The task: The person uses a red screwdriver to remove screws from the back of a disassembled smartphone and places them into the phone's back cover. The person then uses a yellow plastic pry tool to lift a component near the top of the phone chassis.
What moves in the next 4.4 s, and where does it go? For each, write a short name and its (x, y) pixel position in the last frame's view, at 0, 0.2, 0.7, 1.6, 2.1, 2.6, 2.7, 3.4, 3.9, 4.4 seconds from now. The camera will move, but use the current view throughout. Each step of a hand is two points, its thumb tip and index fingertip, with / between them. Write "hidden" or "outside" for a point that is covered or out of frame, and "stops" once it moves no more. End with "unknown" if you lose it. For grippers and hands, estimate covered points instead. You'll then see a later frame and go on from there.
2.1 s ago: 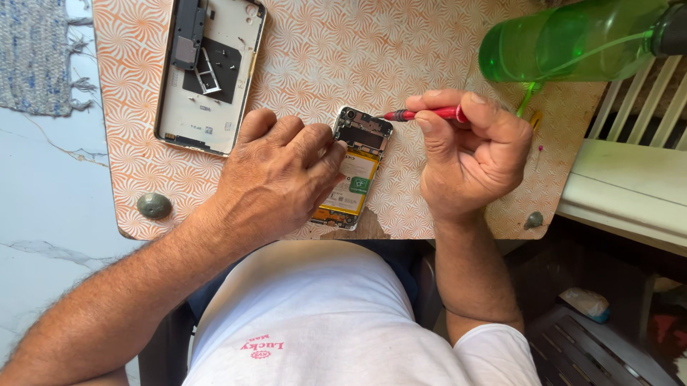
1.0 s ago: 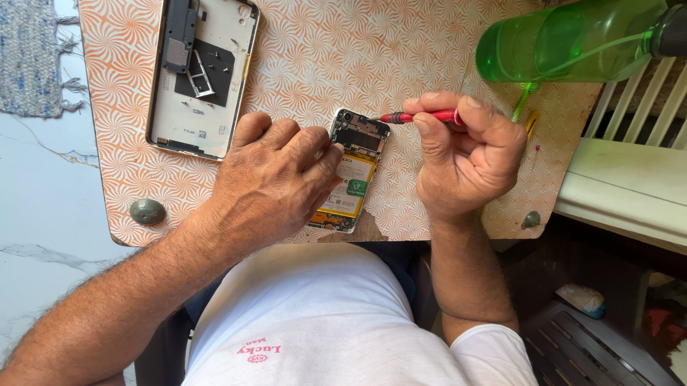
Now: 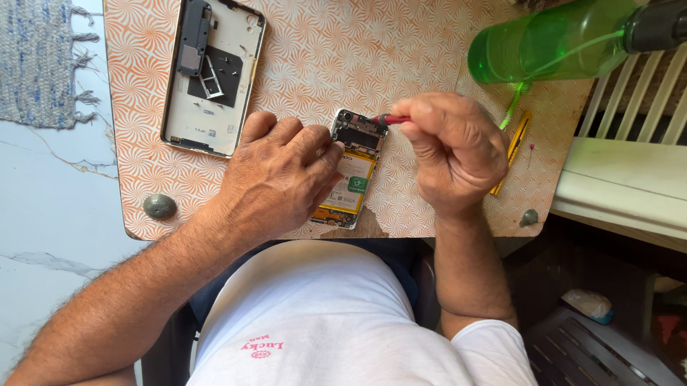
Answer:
red screwdriver: (399, 119) (398, 124) (394, 122) (396, 125) (401, 124) (403, 126) (399, 132) (424, 128) (444, 170) (418, 191)
left hand: (341, 180)/(338, 149) (340, 181)/(337, 149) (342, 181)/(337, 151) (341, 183)/(336, 152) (338, 184)/(336, 151) (339, 183)/(337, 151) (339, 183)/(337, 150) (346, 175)/(343, 159) (367, 134)/(375, 120) (391, 140)/(390, 124)
right hand: (399, 128)/(413, 113) (394, 141)/(411, 124) (393, 134)/(407, 120) (396, 136)/(411, 122) (399, 133)/(413, 121) (397, 137)/(405, 119) (391, 140)/(404, 121) (428, 132)/(446, 113) (445, 174)/(473, 157) (415, 195)/(432, 183)

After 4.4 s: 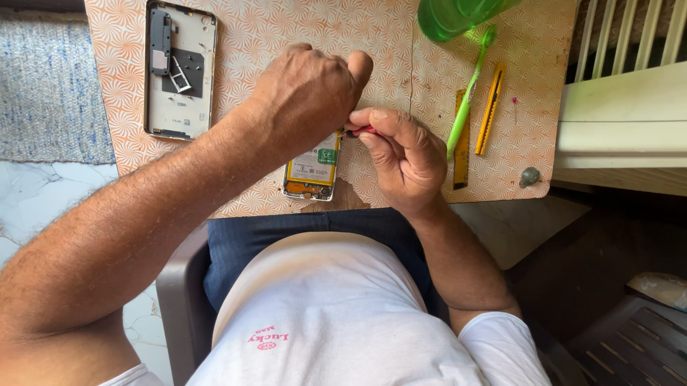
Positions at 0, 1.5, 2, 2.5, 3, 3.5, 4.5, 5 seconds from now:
red screwdriver: (365, 131) (368, 98) (377, 82) (366, 76) (356, 71) (334, 60) (330, 49) (331, 38)
left hand: (350, 97)/(340, 78) (266, 72)/(275, 25) (157, 71)/(151, 44) (161, 74)/(162, 67) (161, 90)/(165, 76) (253, 132)/(252, 114) (298, 142)/(291, 97) (295, 137)/(290, 93)
right hand: (366, 137)/(374, 118) (357, 79)/(379, 30) (377, 82)/(399, 51) (367, 74)/(393, 39) (358, 73)/(377, 37) (327, 68)/(357, 34) (331, 58)/(357, 22) (332, 48)/(366, 21)

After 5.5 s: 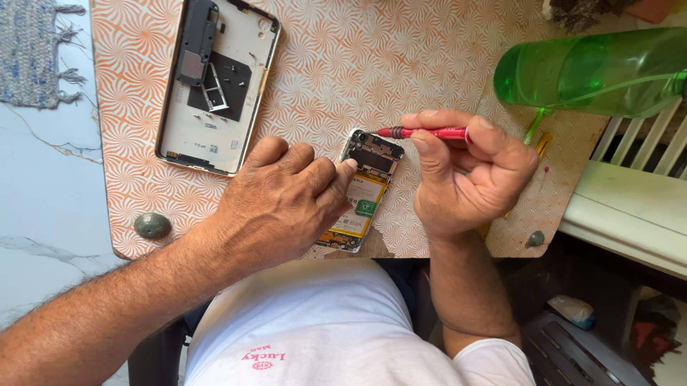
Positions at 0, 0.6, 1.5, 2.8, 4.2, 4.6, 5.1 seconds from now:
red screwdriver: (425, 133) (452, 201) (413, 148) (394, 159) (386, 178) (386, 180) (393, 172)
left hand: (344, 208)/(347, 161) (350, 169)/(355, 143) (347, 201)/(360, 159) (351, 206)/(359, 169) (358, 210)/(359, 171) stops
right hand: (424, 139)/(481, 126) (445, 212)/(460, 197) (422, 157)/(470, 148) (399, 167)/(412, 161) (388, 186)/(402, 181) (387, 187)/(403, 179) (389, 178)/(403, 170)

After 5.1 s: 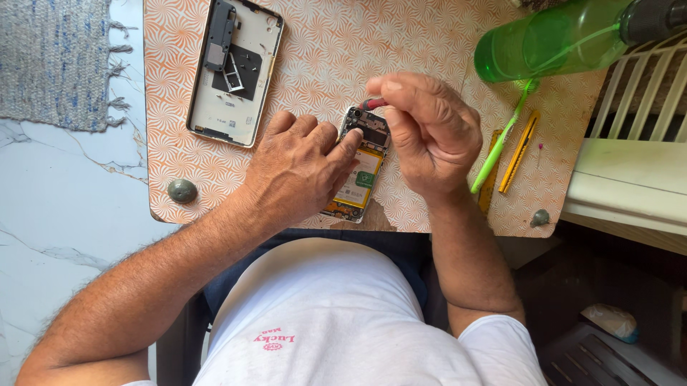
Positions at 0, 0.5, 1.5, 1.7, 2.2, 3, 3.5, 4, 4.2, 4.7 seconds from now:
red screwdriver: (377, 103) (377, 106) (430, 151) (423, 166) (397, 167) (401, 172) (402, 172) (411, 107) (415, 121) (412, 131)
left hand: (356, 165)/(356, 130) (358, 167)/(356, 131) (355, 112)/(364, 96) (360, 111)/(367, 97) (379, 123)/(370, 107) (370, 115)/(384, 92) (335, 91)/(351, 54) (298, 122)/(308, 120) (288, 143)/(290, 136) (321, 134)/(325, 133)
right hand: (376, 111)/(383, 97) (374, 110)/(386, 92) (426, 138)/(448, 115) (407, 147)/(420, 124) (384, 125)/(392, 93) (385, 120)/(394, 87) (386, 124)/(400, 90) (388, 98)/(405, 77) (378, 110)/(397, 93) (351, 184)/(369, 130)

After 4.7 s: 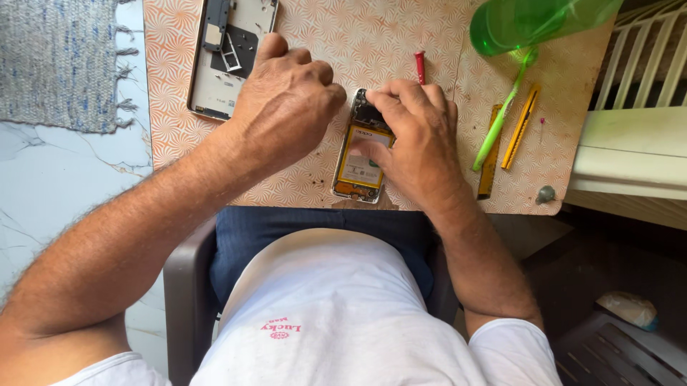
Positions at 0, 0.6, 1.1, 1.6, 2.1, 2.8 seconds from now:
left hand: (321, 104)/(326, 104) (341, 114)/(320, 122) (311, 93)/(313, 105) (268, 194)/(264, 203) (264, 241)/(260, 243) (259, 243)/(256, 244)
right hand: (354, 154)/(369, 97) (386, 160)/(414, 111) (395, 158)/(410, 137) (334, 113)/(346, 113) (329, 115)/(336, 109) (336, 109)/(343, 108)

